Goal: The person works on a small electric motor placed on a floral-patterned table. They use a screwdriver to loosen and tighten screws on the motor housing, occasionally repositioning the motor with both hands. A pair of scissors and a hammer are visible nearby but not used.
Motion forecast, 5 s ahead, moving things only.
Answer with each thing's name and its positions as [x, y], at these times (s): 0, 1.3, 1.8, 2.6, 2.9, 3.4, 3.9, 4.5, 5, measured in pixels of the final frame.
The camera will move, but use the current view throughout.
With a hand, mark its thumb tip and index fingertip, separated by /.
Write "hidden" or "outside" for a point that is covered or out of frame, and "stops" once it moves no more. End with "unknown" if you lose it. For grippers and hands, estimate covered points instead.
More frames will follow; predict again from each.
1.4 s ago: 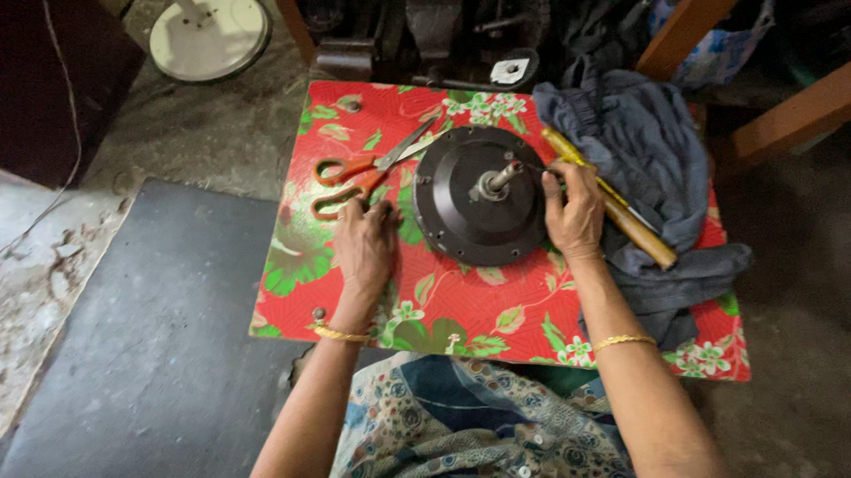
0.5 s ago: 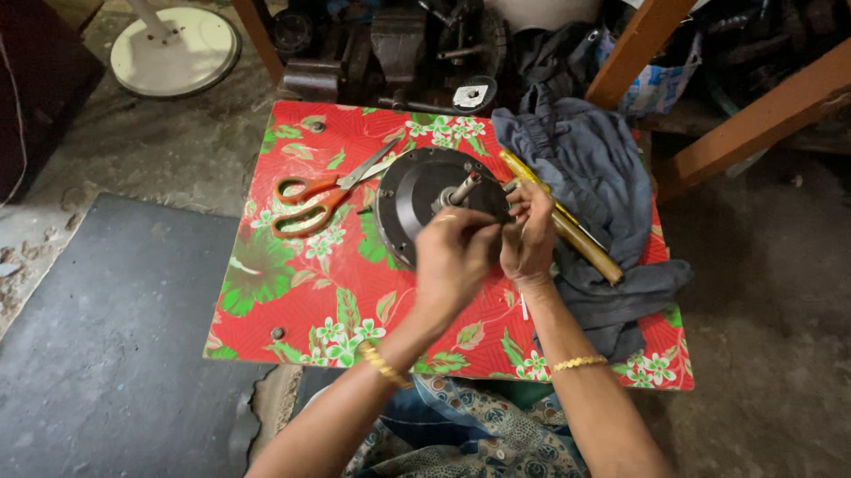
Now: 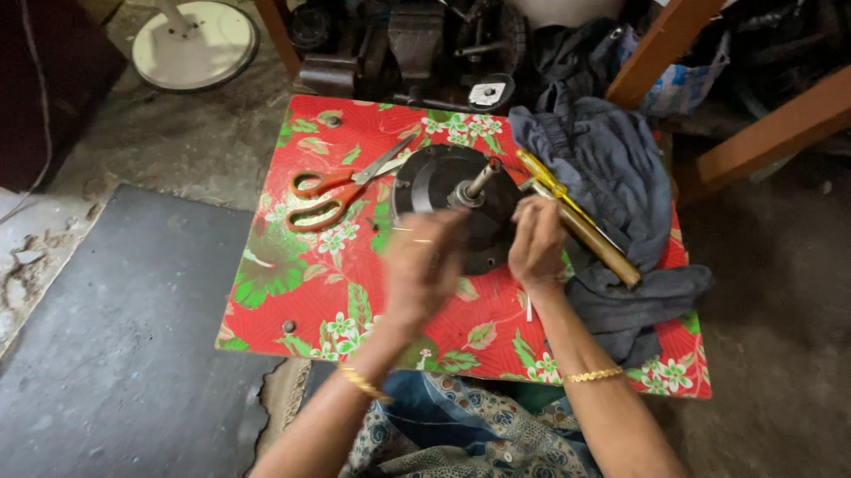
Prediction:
black round electric motor: [459, 206] [459, 206] [463, 201] [464, 199] [464, 199] [462, 200] [464, 198] [451, 173] [447, 171]
small metal screw: hidden hidden [497, 246] [493, 250] [488, 248] [492, 250] [492, 248] [471, 218] [472, 221]
left hand: [452, 235]/[454, 219] [370, 201]/[387, 196] [427, 198]/[417, 184] [419, 195]/[411, 187] [420, 195]/[414, 190] [419, 195]/[413, 187] [421, 194]/[408, 181] [399, 164]/[411, 163] [400, 163]/[407, 164]
right hand: [530, 202]/[525, 204] [545, 193]/[541, 198] [508, 249]/[504, 247] [502, 254]/[498, 249] [498, 254]/[492, 248] [493, 258]/[494, 249] [494, 253]/[499, 247] [472, 221]/[478, 216] [466, 232]/[481, 208]

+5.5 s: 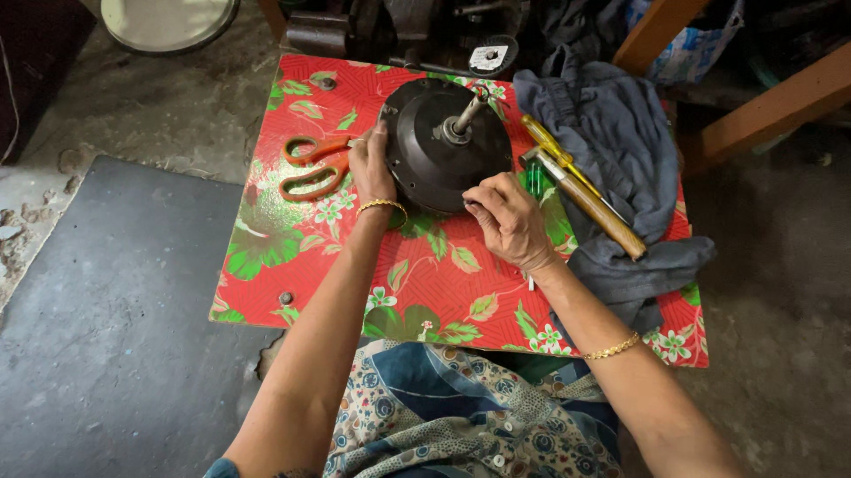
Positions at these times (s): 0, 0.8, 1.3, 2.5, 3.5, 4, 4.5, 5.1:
left hand: [378, 129]/[393, 134] [366, 133]/[368, 120] [367, 130]/[383, 132] [370, 130]/[378, 120] stops

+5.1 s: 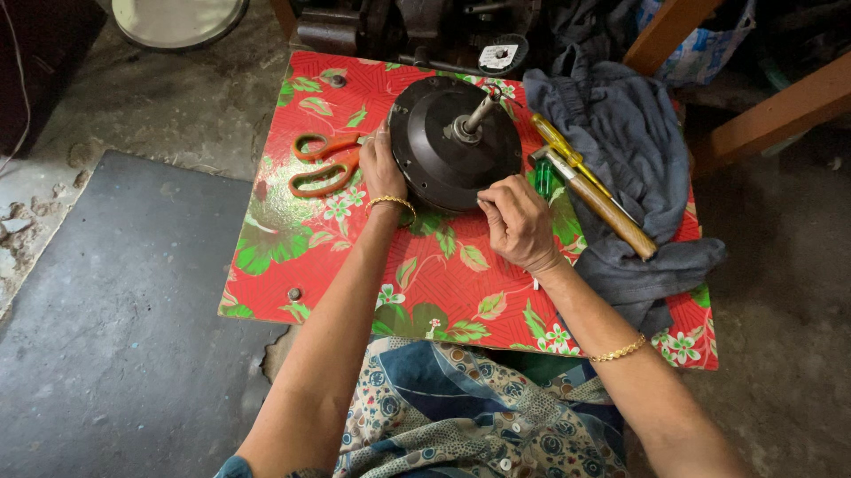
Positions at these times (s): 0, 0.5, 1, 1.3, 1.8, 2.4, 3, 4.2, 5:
right hand: [483, 197]/[487, 196] [481, 197]/[487, 194] [479, 198]/[489, 199] [478, 199]/[491, 202] [481, 198]/[483, 195] [477, 202]/[487, 201] [467, 209]/[494, 194] [479, 202]/[481, 196] [477, 202]/[481, 197]

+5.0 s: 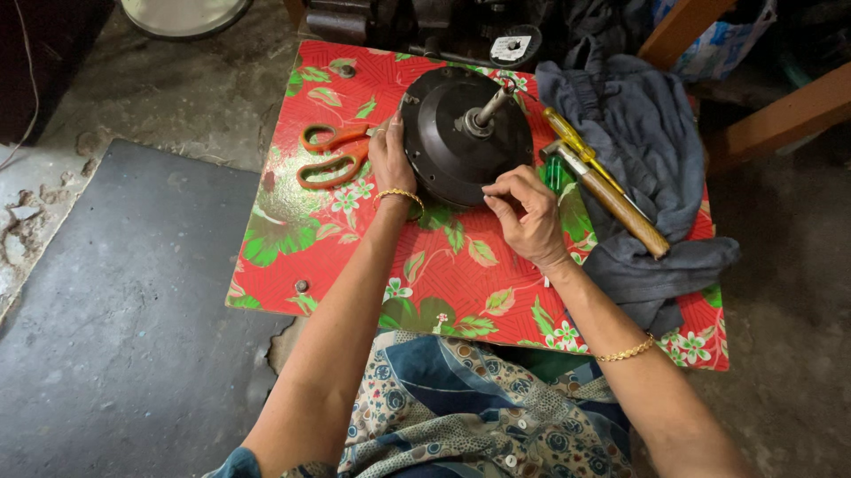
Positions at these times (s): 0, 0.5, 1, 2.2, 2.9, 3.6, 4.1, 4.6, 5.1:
black round electric motor: [465, 135] [467, 135] [461, 134] [483, 140] [472, 129] [473, 137] [468, 128] stops
small metal screw: [485, 194] [487, 195] hidden hidden hidden hidden [505, 158] [499, 168] [496, 171]
left hand: [393, 121]/[401, 112] [395, 120]/[405, 115] [391, 140]/[381, 129] [467, 225]/[445, 170] [454, 165]/[397, 135] [420, 120]/[414, 95] [409, 117]/[404, 92] stops
right hand: [486, 196]/[490, 192] [489, 192]/[511, 196] [492, 183]/[525, 148] [479, 232]/[478, 212] [557, 157]/[552, 146] [560, 160]/[553, 156] [516, 153]/[512, 145] [505, 165]/[505, 158] [505, 165]/[500, 160]

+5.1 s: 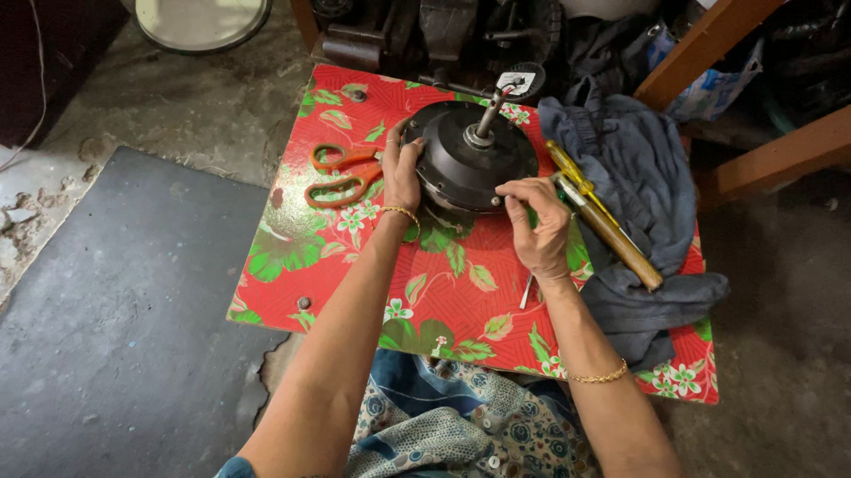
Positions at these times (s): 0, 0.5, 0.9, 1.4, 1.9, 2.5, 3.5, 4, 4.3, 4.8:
right hand: [505, 195]/[500, 190] [498, 198]/[501, 193] [499, 195]/[502, 193] [497, 198]/[500, 196] [488, 208]/[497, 208] [479, 220]/[503, 210] [482, 223]/[501, 206] [485, 211]/[498, 211] stops

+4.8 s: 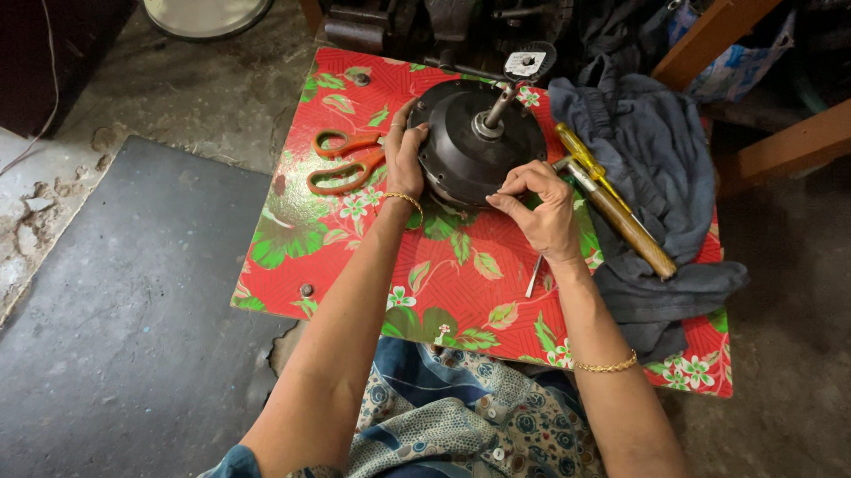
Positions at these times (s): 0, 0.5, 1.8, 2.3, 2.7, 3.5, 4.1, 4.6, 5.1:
green-handled screwdriver: [536, 271] [536, 271] [536, 271] [536, 271] [536, 271] [536, 271] [536, 271] [552, 244] [564, 215]
small metal screw: [496, 195] [498, 192] [494, 196] [497, 195] [497, 173] stops
left hand: [417, 130]/[417, 99] [418, 129]/[417, 100] [416, 131]/[418, 103] [418, 131]/[418, 101] [419, 130]/[418, 101] [431, 123]/[422, 97] [433, 119]/[428, 111] [463, 121]/[440, 111] [447, 144]/[428, 132]
right hand: [491, 200]/[502, 196] [495, 198]/[496, 190] [494, 210]/[499, 192] [484, 205]/[511, 204] [554, 170]/[563, 179] [548, 181]/[555, 170] [548, 184]/[556, 170] [542, 194]/[559, 166] [558, 202]/[582, 180]

